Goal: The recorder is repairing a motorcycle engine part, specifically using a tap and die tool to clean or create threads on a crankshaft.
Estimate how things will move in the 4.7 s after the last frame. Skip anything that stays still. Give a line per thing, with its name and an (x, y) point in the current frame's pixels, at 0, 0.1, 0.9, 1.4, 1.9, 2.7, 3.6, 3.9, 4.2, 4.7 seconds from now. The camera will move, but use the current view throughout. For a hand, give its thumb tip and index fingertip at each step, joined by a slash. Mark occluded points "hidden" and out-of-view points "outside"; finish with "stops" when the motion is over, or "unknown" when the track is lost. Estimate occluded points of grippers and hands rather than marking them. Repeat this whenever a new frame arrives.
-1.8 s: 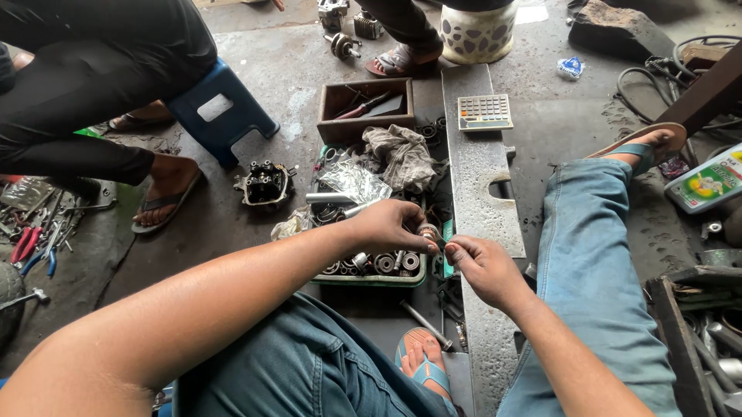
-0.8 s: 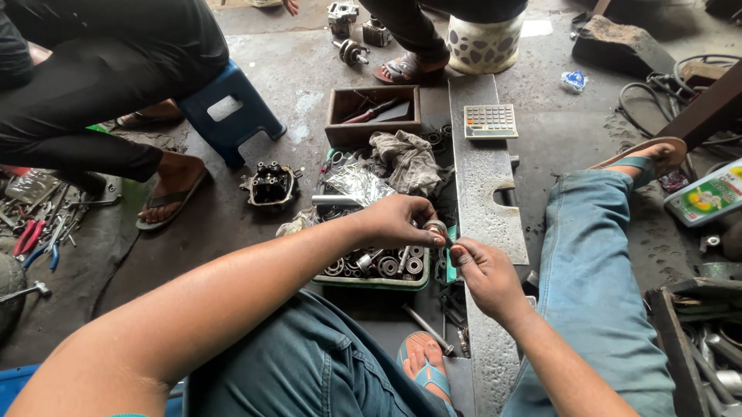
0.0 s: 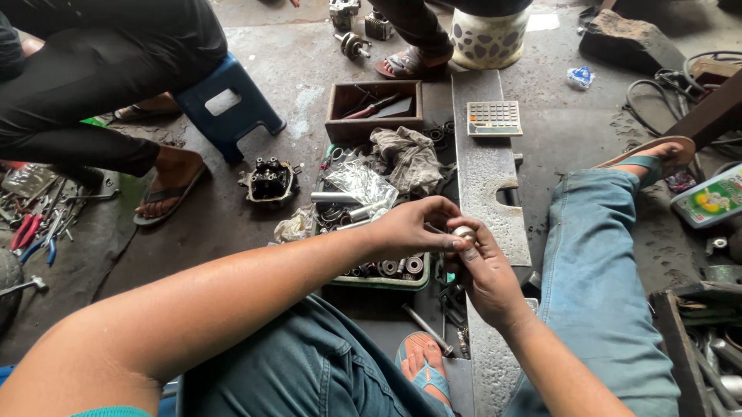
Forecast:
small silver metal part with side arm: (463, 236) (460, 240) (459, 234) (465, 244) (486, 236) (557, 279) (565, 186) (590, 193) (586, 203) (565, 206)
dark steel threading tap: (457, 259) (455, 265) hidden hidden hidden (553, 316) (567, 230) hidden hidden hidden
left hand: (461, 243)/(460, 218) (464, 256)/(473, 223) (449, 240)/(445, 237) (462, 261)/(466, 234) (492, 234)/(484, 222) (544, 268)/(535, 261) (608, 188)/(574, 173) (609, 182)/(588, 175) (611, 195)/(610, 191) (590, 174)/(572, 177)
right hand: (463, 242)/(453, 225) (458, 248)/(448, 233) (456, 236)/(449, 230) (462, 238)/(449, 239) (484, 235)/(473, 230) (596, 270)/(549, 256) (591, 196)/(577, 182) (592, 198)/(574, 198) (586, 200)/(562, 201) (576, 207)/(554, 210)

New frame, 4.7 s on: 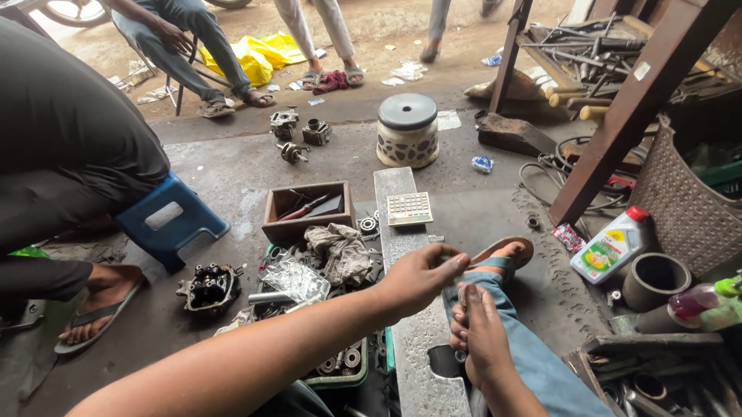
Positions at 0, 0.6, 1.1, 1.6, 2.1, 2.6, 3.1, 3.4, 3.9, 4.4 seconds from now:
small silver metal part with side arm: (461, 287) (458, 290) (453, 298) (450, 294) (458, 294) (445, 302) (454, 302) stops
dark steel threading tap: hidden (469, 313) (459, 328) (462, 323) (456, 320) (453, 323) (446, 326) (446, 325) (454, 318) (452, 321)
left hand: (466, 261)/(462, 261) (458, 260)/(454, 270) (459, 262)/(469, 267) (453, 255)/(461, 263) (468, 280)/(466, 279) (460, 275)/(454, 277) (466, 279)/(467, 286) (464, 277)/(458, 285) (456, 275)/(447, 272) (458, 284)/(450, 283)
right hand: (472, 286)/(458, 290) (480, 283)/(464, 282) (464, 294)/(446, 285) (469, 290)/(459, 293) (457, 293)/(447, 290) (458, 292)/(452, 290) (450, 297)/(437, 296) (454, 296)/(442, 293) (462, 290)/(451, 294) (460, 290)/(445, 287)

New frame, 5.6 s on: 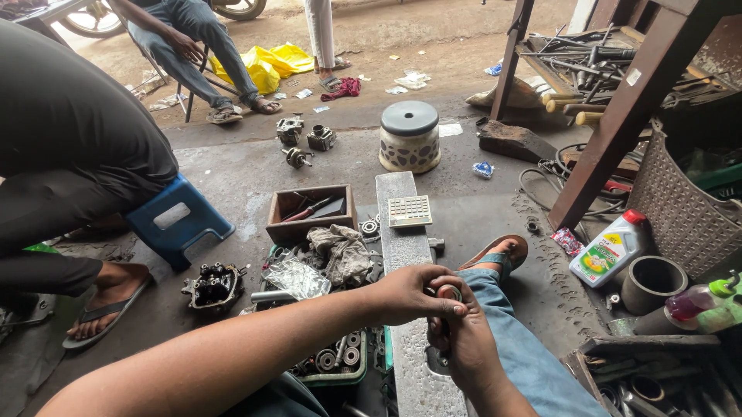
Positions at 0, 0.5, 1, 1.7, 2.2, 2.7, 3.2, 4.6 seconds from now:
small silver metal part with side arm: (449, 294) (460, 287) (452, 286) (451, 285) (463, 286) (443, 289) (439, 278) (449, 286)
dark steel threading tap: (444, 327) (446, 321) (448, 316) (451, 309) (454, 314) (451, 312) (446, 311) (446, 319)
left hand: (462, 311)/(462, 289) (455, 285)/(446, 272) (457, 293)/(451, 274) (451, 272)/(461, 278) (445, 257)/(449, 262) (442, 255)/(447, 274) (437, 245)/(443, 254) (455, 281)/(462, 282)
right hand: (448, 293)/(434, 286) (451, 286)/(451, 282) (453, 291)/(442, 276) (461, 282)/(444, 277) (458, 280)/(457, 284) (459, 281)/(444, 280) (451, 284)/(439, 279) (448, 287)/(437, 286)

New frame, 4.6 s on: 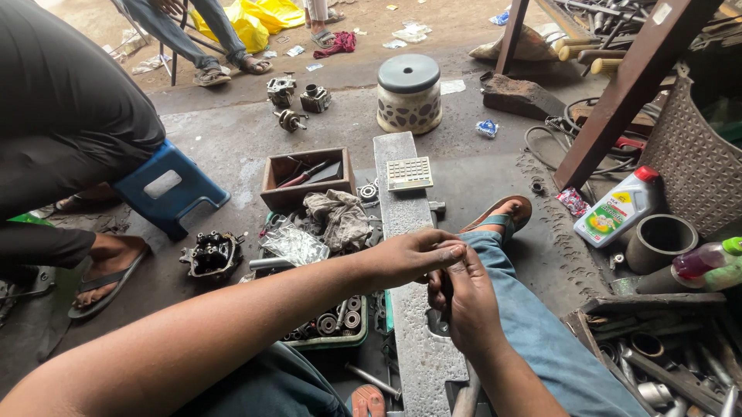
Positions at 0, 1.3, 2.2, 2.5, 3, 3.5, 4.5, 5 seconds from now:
small silver metal part with side arm: (450, 253) (435, 258) (441, 258) (448, 250) (436, 256) (434, 263) (448, 253) (443, 259)
left hand: (457, 248)/(464, 248) (443, 227)/(435, 241) (442, 227)/(450, 243) (446, 231)/(441, 232) (435, 226)/(434, 245) (450, 237)/(455, 245) (432, 214)/(446, 227) (440, 216)/(460, 238)
right hand: (449, 254)/(437, 253) (449, 249)/(436, 246) (461, 248)/(451, 248) (449, 251)/(438, 246) (445, 250)/(437, 250) (441, 253)/(428, 245) (431, 255)/(440, 242) (435, 255)/(421, 250)

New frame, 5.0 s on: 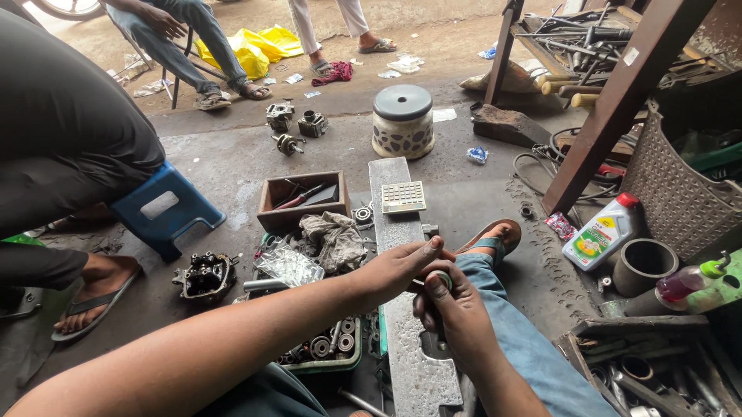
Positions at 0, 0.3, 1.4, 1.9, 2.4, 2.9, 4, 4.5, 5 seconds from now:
dark steel threading tap: (434, 312) hidden hidden (436, 307) (437, 301) (435, 301) (444, 301) (439, 299) (436, 310)
left hand: (436, 239)/(454, 261) (428, 244)/(431, 266) (432, 241)/(432, 256) (441, 250)/(453, 262) (429, 251)/(426, 270) (440, 250)/(439, 251) (440, 260)/(429, 267) (440, 247)/(433, 250) (446, 259)/(448, 261)
right hand: (431, 277)/(417, 271) (436, 273)/(437, 263) (428, 279)/(439, 272) (438, 277)/(426, 271) (441, 271)/(431, 271) (435, 273)/(422, 267) (455, 273)/(438, 266) (453, 268)/(432, 267) (430, 277)/(427, 268)

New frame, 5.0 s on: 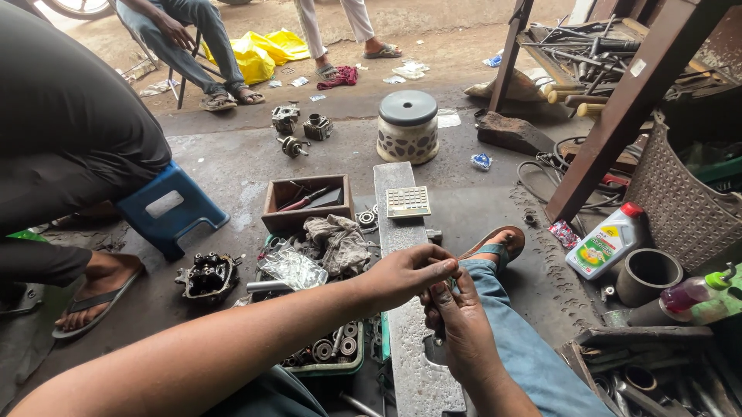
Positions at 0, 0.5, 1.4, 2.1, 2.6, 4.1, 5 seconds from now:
left hand: (453, 264)/(453, 265) (446, 267)/(435, 267) (459, 301)/(460, 273) (446, 270)/(436, 261) (455, 294)/(461, 268) (443, 298)/(452, 276) (450, 279)/(448, 271)
right hand: (436, 282)/(433, 272) (446, 280)/(436, 275) (451, 278)/(434, 274) (445, 278)/(442, 274) (448, 281)/(435, 275) (438, 288)/(427, 284) (448, 278)/(435, 277)

